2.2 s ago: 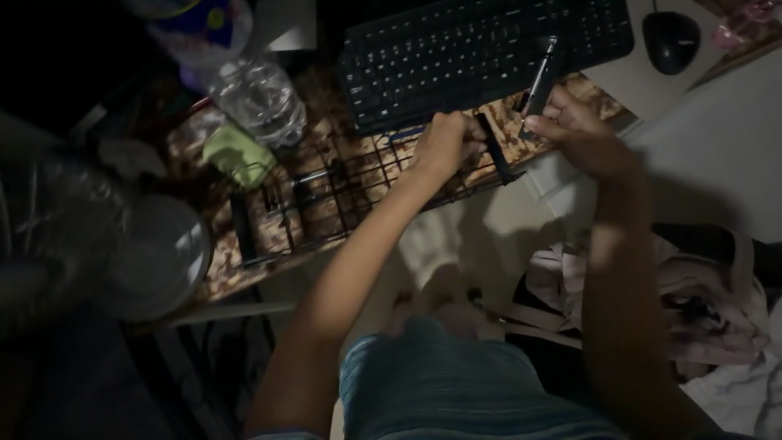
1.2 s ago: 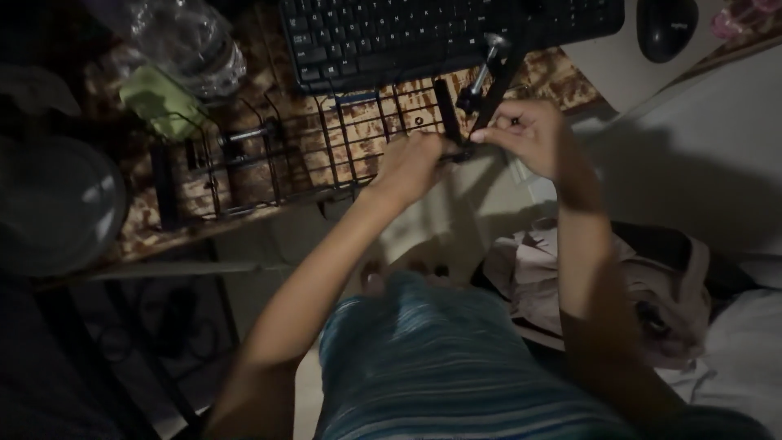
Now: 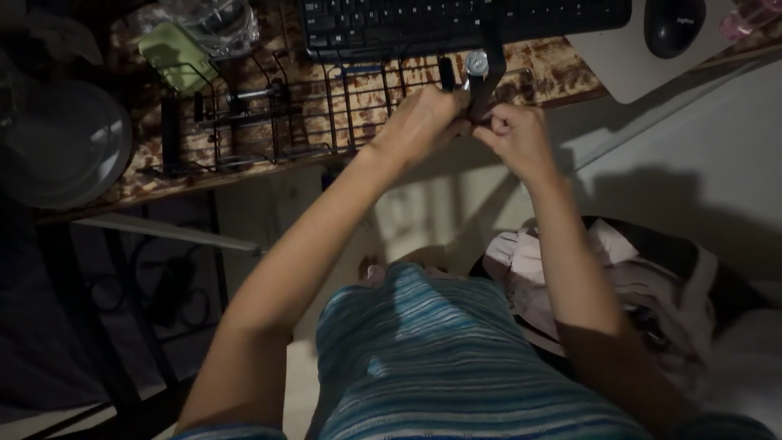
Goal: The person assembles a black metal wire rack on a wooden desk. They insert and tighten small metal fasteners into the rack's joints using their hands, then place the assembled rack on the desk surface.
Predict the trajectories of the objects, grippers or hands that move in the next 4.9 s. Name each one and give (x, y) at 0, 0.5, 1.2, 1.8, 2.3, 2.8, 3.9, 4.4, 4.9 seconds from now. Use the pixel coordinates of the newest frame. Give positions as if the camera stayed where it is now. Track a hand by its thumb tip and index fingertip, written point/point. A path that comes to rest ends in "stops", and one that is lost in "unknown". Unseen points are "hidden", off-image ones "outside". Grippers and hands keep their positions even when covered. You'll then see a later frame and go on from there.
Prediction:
black metal clamp bracket with silver screw pad: (485, 76) (486, 74) (486, 84) (487, 91) (486, 93) (487, 94) (493, 100) stops
left hand: (464, 127)/(461, 112) (462, 124)/(461, 100) (460, 132)/(461, 109) (460, 140)/(460, 119) (451, 145)/(460, 117) (449, 146)/(458, 127) (455, 147)/(463, 133) (458, 147)/(448, 119) (459, 146)/(449, 120)
right hand: (473, 134)/(482, 116) (492, 149)/(483, 136) (464, 153)/(465, 147) (469, 149)/(472, 141) (466, 145)/(473, 137) (472, 147)/(473, 138) (432, 95)/(439, 89) (486, 135)/(482, 124) (474, 129)/(471, 127)

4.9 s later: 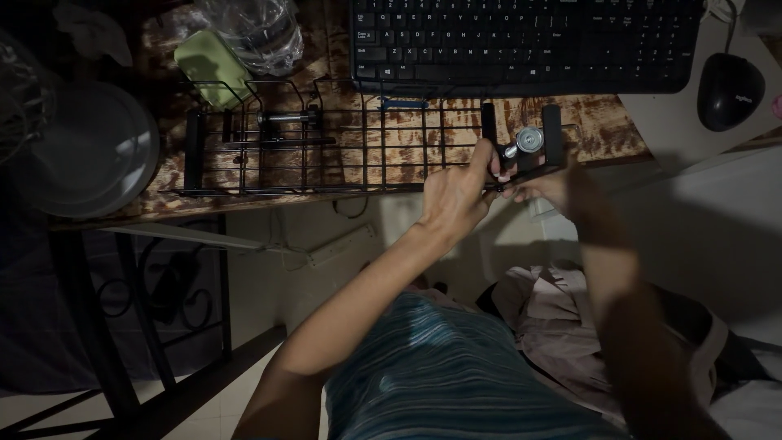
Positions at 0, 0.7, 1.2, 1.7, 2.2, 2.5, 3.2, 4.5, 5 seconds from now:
left hand: (494, 189)/(489, 164) (497, 189)/(495, 171) (490, 187)/(496, 173) (490, 185)/(497, 172) (483, 185)/(495, 173) (484, 184)/(495, 173) stops
right hand: (510, 171)/(506, 168) (520, 180)/(503, 174) (518, 177)/(506, 174) (512, 179)/(505, 175) (506, 178)/(504, 177) (505, 178)/(504, 173) (509, 174)/(507, 177) (509, 164)/(523, 192) (514, 172)/(529, 195)

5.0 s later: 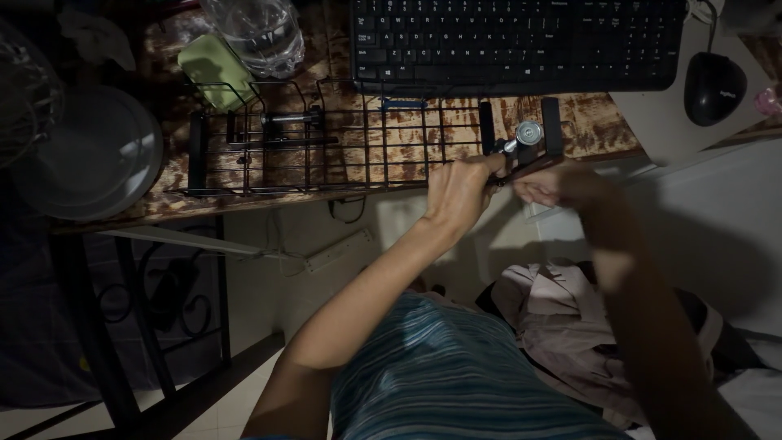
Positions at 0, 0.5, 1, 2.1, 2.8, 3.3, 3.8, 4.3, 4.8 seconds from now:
small blue hand tool: (402, 104) (402, 104) (402, 104) (402, 104) hidden hidden hidden (639, 90) (585, 133)
left hand: (481, 180)/(499, 167) (481, 180)/(498, 170) (489, 178)/(504, 167) (498, 178)/(494, 177) (496, 181)/(491, 176) (499, 181)/(492, 173) (495, 179)/(490, 175) (500, 193)/(512, 169) (499, 190)/(505, 162)
right hand: (512, 174)/(528, 196) (514, 173)/(531, 193) (518, 171)/(528, 186) (421, 109)/(422, 106) (412, 107)/(412, 107) (412, 111)/(410, 114) (401, 115)/(402, 118) (635, 126)/(628, 116) (527, 174)/(520, 175)

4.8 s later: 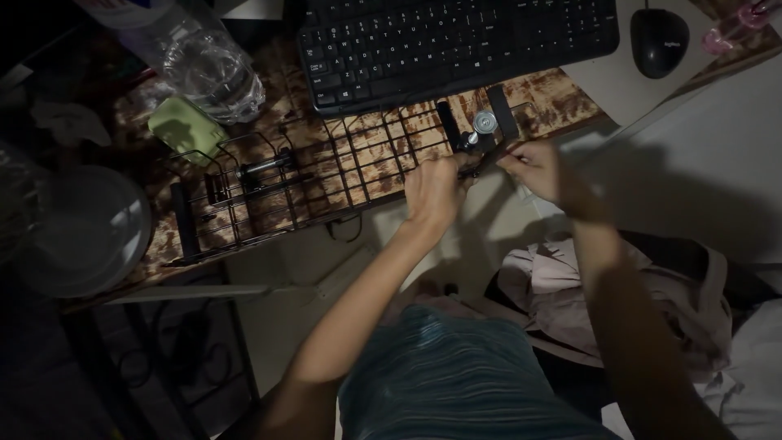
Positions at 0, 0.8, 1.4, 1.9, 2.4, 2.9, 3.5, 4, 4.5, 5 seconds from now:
small blue hand tool: (537, 115) (510, 154) (508, 157) (511, 154) (507, 159) (510, 150) (506, 167) (512, 153) (509, 155) (506, 157)
left hand: (474, 183)/(474, 155) (477, 183)/(477, 157) (476, 182)/(475, 161) (476, 182)/(476, 163) (476, 183)/(473, 161) (466, 178)/(476, 160) (473, 183)/(474, 164) (470, 186)/(472, 167) (468, 183)/(468, 150) (453, 185)/(471, 154)

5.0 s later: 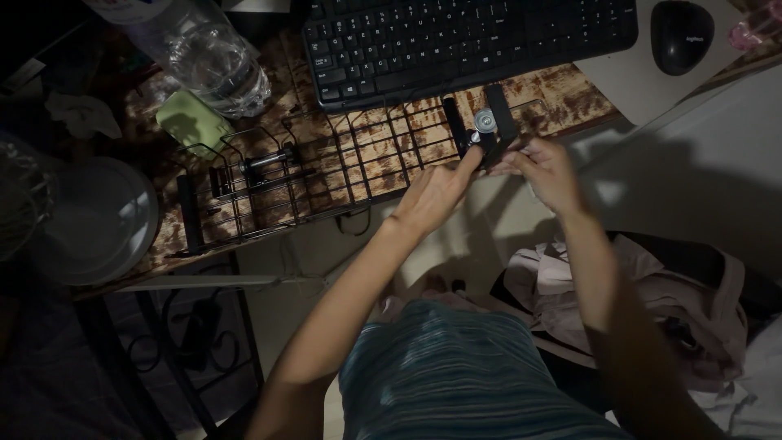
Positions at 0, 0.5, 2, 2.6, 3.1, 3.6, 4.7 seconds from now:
black metal clamp bracket with silver screw pad: (492, 127) (494, 126) (497, 124) (503, 122) (512, 121) (508, 121) (503, 127)
left hand: (456, 181)/(474, 149) (457, 178)/(476, 153) (473, 170)/(478, 142) (480, 160)/(486, 146) (464, 163)/(470, 157) (430, 175)/(446, 169) (465, 155)/(462, 145)
right hand: (508, 155)/(501, 153) (507, 159)/(504, 142) (493, 172)/(496, 167) stops

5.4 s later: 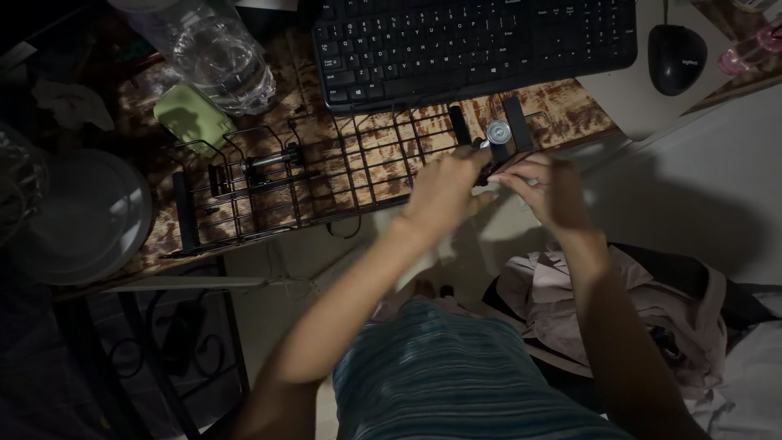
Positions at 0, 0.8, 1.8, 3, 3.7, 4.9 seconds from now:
small blue hand tool: hidden (533, 172) (507, 181) hidden hidden hidden
left hand: (486, 195)/(490, 160) (478, 191)/(483, 162) (477, 189)/(478, 169) (464, 188)/(482, 164) (463, 187)/(485, 156) (461, 171)/(464, 177)
right hand: (496, 177)/(498, 171) (537, 177)/(539, 152) (498, 182)/(499, 178) (494, 181)/(497, 169) (479, 172)/(500, 174) (482, 174)/(498, 153)

